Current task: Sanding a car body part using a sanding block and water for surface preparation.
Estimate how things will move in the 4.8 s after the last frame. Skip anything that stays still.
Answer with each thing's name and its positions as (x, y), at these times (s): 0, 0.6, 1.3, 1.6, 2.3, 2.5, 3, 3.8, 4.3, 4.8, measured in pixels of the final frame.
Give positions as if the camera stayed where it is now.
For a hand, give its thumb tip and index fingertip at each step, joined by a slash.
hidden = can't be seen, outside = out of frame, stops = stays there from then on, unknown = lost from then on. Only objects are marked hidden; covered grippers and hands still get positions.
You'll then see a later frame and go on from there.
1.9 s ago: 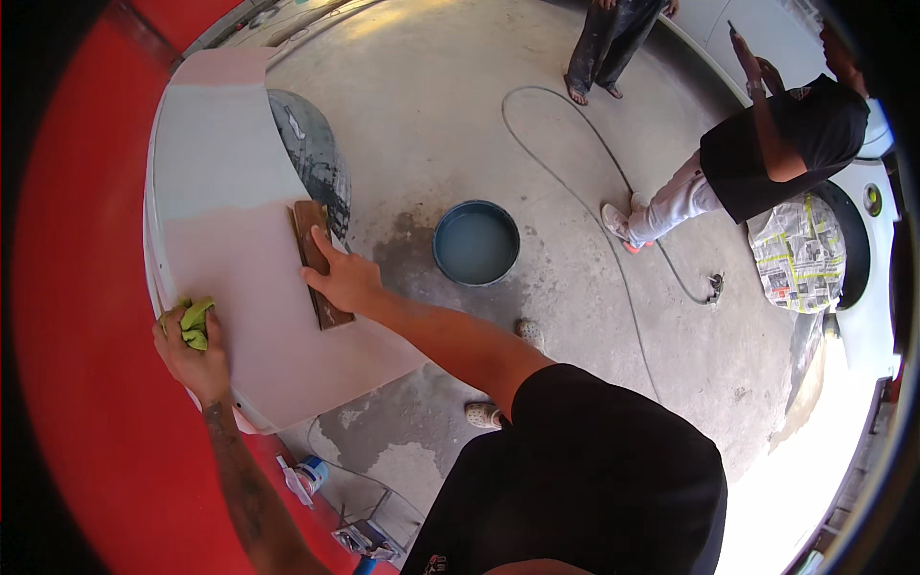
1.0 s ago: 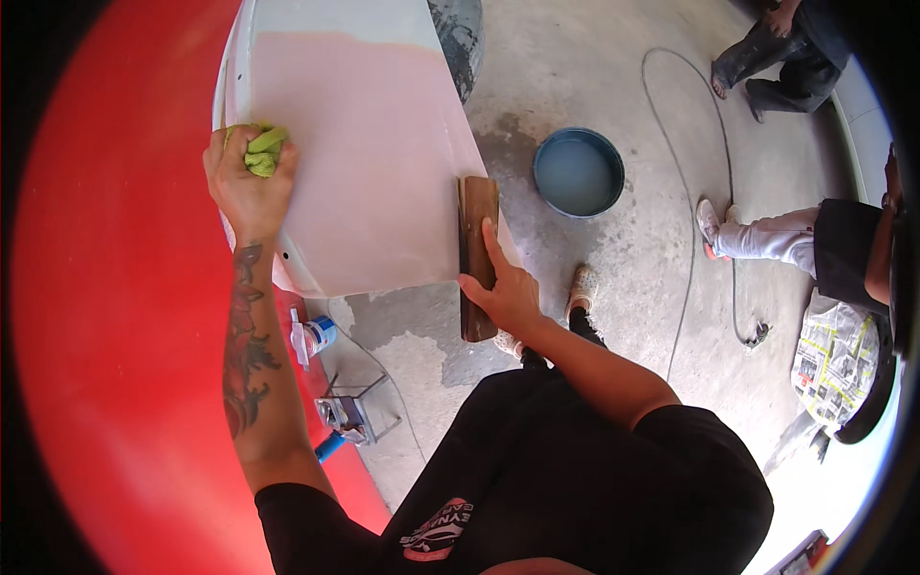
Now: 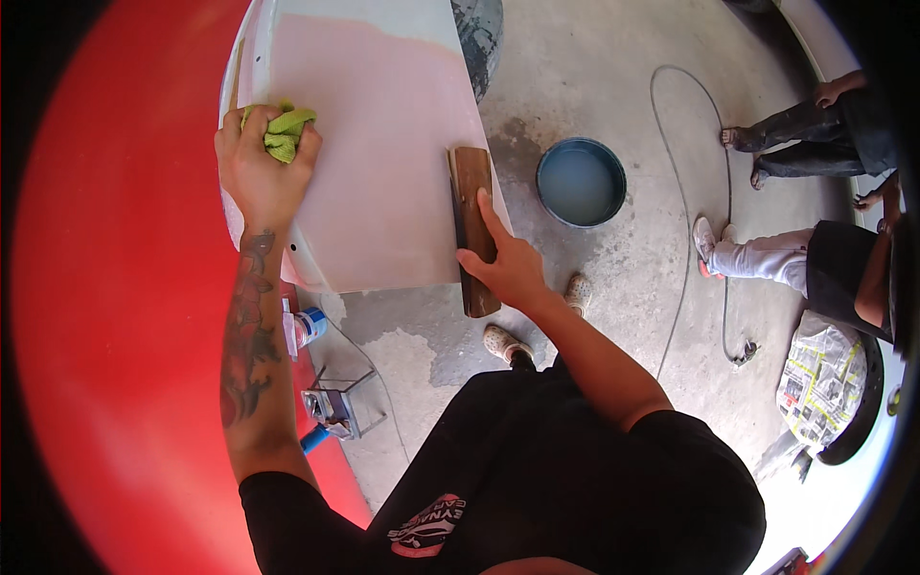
brown wooden sanding block: (474, 231) (450, 191) (470, 95) (473, 252) (474, 136) (455, 174) (429, 157) (418, 175) (436, 199) (442, 223)
green cloth: (285, 132) (278, 137) (283, 119) (268, 133) (273, 117) (270, 128) (272, 126) (273, 124) (276, 123) (267, 128)
left hand: (309, 128)/(284, 114) (301, 130)/(281, 118) (307, 113)/(289, 97) (293, 126)/(276, 111) (298, 110)/(279, 93) (292, 118)/(273, 105) (298, 120)/(274, 107) (298, 115)/(276, 101) (301, 117)/(281, 99) (293, 121)/(273, 106)
right hand: (458, 255)/(483, 187) (461, 240)/(462, 187) (482, 148)/(487, 109) (492, 287)/(488, 250) (492, 183)/(494, 146) (478, 224)/(478, 185) (458, 207)/(454, 169) (458, 215)/(446, 181) (472, 237)/(460, 208) (474, 259)/(465, 228)

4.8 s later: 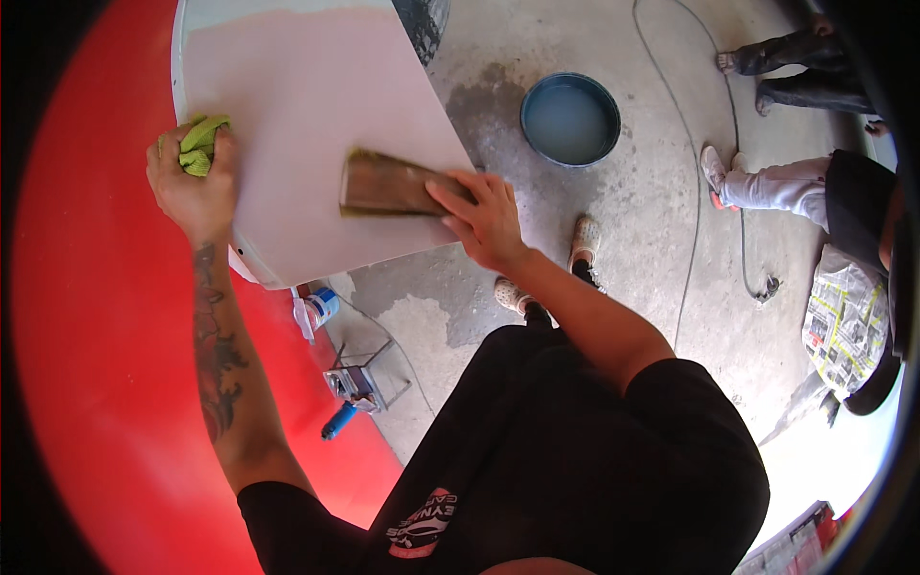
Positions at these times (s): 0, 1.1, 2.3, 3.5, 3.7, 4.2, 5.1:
brown wooden sanding block: (405, 188) (372, 147) (336, 40) (394, 130) (393, 68) (402, 90) (437, 157)
right hand: (449, 220)/(429, 189) (421, 179)/(396, 147) (369, 75)/(361, 40) (422, 169)/(417, 122) (417, 115)/(420, 71) (427, 137)/(425, 90) (439, 176)/(448, 129)

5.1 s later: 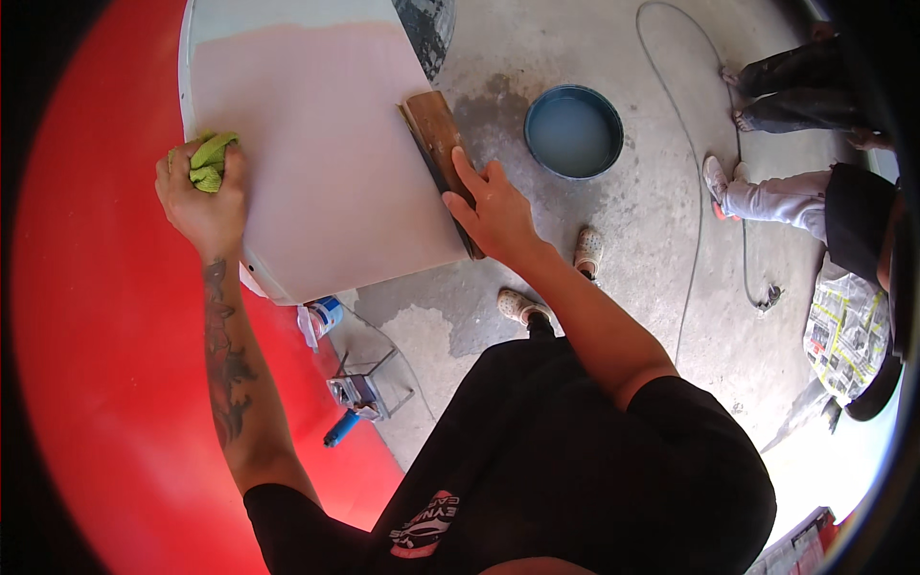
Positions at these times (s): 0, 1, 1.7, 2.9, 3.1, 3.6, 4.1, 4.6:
brown wooden sanding block: (446, 172) (470, 211) (648, 234) (698, 272) (687, 293) (703, 277) (695, 341) (717, 365)
green cloth: (210, 161) (209, 152) (241, 117) (418, 248) (351, 248) (272, 201) (331, 77) (561, 165)
left hand: (230, 145)/(209, 138) (229, 138)/(207, 133) (251, 130)/(227, 104) (442, 274)/(453, 247) (368, 270)/(373, 237) (284, 211)/(278, 181) (344, 68)/(344, 47) (561, 167)/(559, 155)
right hand: (448, 191)/(456, 144) (473, 255)/(478, 204) (648, 245)/(654, 217) (697, 272)/(700, 263) (686, 293)/(689, 286) (703, 278)/(705, 270) (694, 343)/(699, 337) (719, 368)/(724, 364)

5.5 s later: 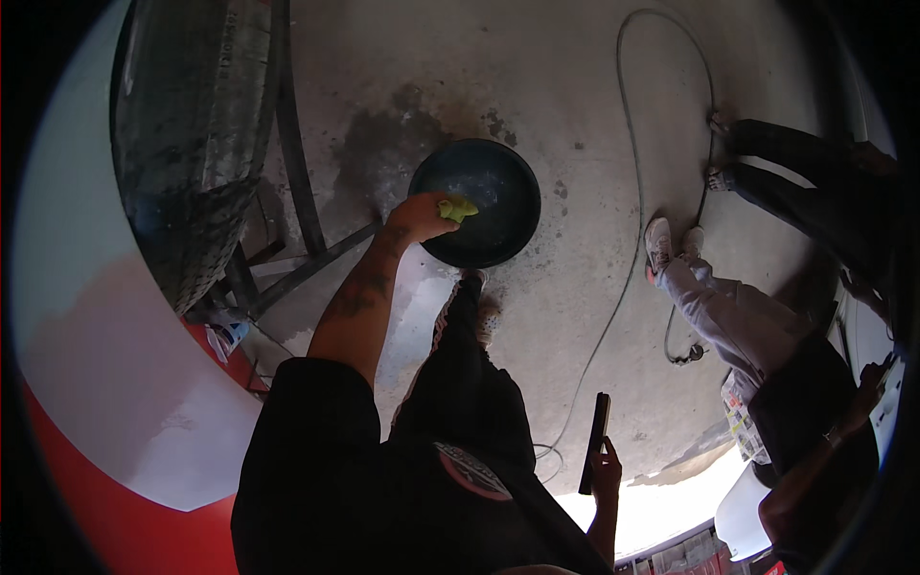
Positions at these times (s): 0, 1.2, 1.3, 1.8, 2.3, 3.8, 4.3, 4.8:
brown wooden sanding block: (594, 443) (599, 426) (599, 419) (303, 416) (201, 346) (213, 383) (301, 418) (327, 429)
green cloth: (454, 210) (167, 437) (199, 451) (46, 388) (54, 390) (53, 383) (47, 370) (45, 381)
left hand: (454, 225)/(449, 202) (177, 449)/(170, 439) (198, 461)/(194, 453) (65, 397)/(41, 385) (75, 404)/(47, 381) (67, 398)/(49, 373) (60, 385)/(44, 360) (56, 394)/(42, 371)
right hand: (591, 454)/(604, 436) (595, 432)/(610, 416) (594, 425)/(610, 410) (300, 430)/(312, 392) (169, 372)/(216, 293) (189, 402)/(211, 331) (281, 426)/(312, 384) (303, 435)/(337, 394)

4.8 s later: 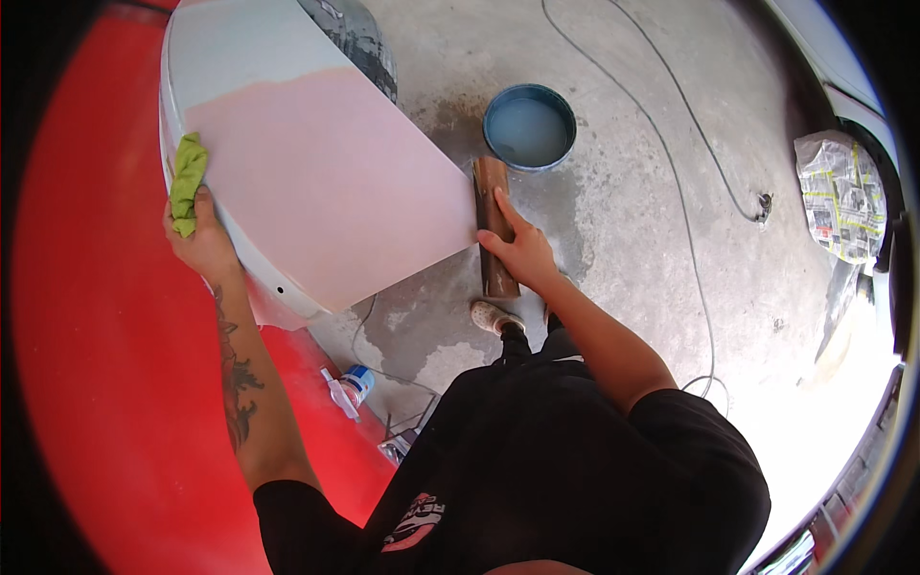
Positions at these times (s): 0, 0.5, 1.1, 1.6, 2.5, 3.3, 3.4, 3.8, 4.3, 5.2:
brown wooden sanding block: (496, 227) (503, 230) (459, 225) (436, 239) (415, 249) (286, 165) (280, 175) (257, 149) (284, 147) (356, 236)
green cloth: (187, 183) (189, 180) (190, 177) (194, 172) (196, 170) (199, 161) (197, 170) (196, 164) (200, 161) (189, 185)
right hand: (475, 234)/(495, 186) (485, 237)/(504, 192) (443, 239)/(461, 186) (422, 260)/(434, 195) (406, 284)/(413, 210) (276, 197)/(276, 131) (270, 205)/(268, 136) (244, 173)/(240, 106) (275, 168)/(266, 107) (405, 256)/(377, 220)

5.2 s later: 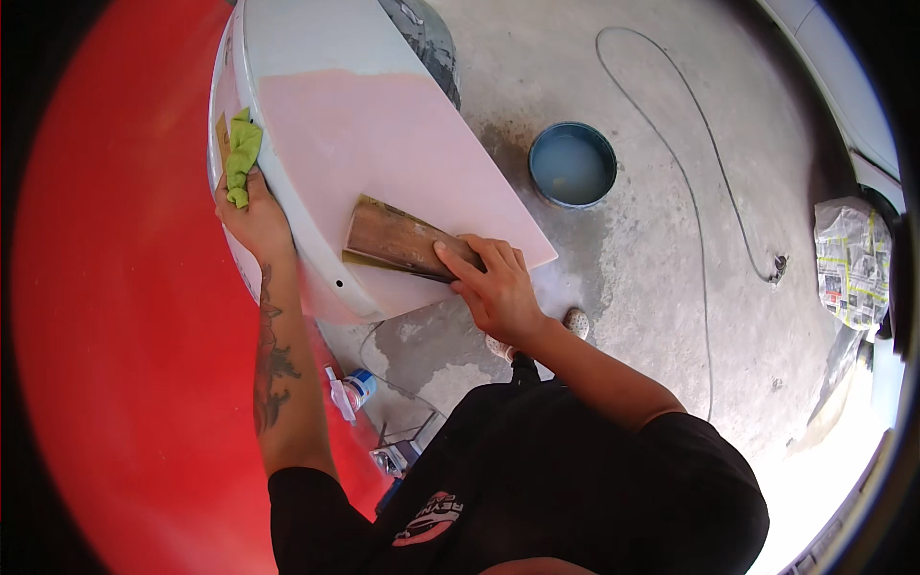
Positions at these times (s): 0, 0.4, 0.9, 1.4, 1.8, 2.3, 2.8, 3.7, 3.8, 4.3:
brown wooden sanding block: (413, 244) (407, 175) (430, 156) (446, 138) (466, 106) (661, 317) (657, 329) (742, 333) (750, 393) (715, 489)
green cloth: (241, 157) (232, 165) (230, 162) (232, 159) (238, 147) (264, 93) (471, 202) (715, 358) (724, 411) (689, 490)
left hand: (251, 166)/(241, 163) (243, 175)/(233, 173) (241, 174)/(232, 172) (241, 169)/(233, 168) (249, 158)/(241, 155) (279, 103)/(266, 78) (484, 228)/(492, 215) (459, 216)/(428, 166) (455, 162)/(424, 118) (441, 116)/(405, 80)
right hand: (457, 273)/(439, 233) (446, 219)/(437, 179) (459, 199)/(455, 161) (468, 179)/(467, 144) (481, 137)/(483, 108) (662, 328)/(669, 313) (662, 333)/(660, 323) (730, 371)/(726, 346) (726, 429)/(731, 405) (684, 508)/(698, 490)

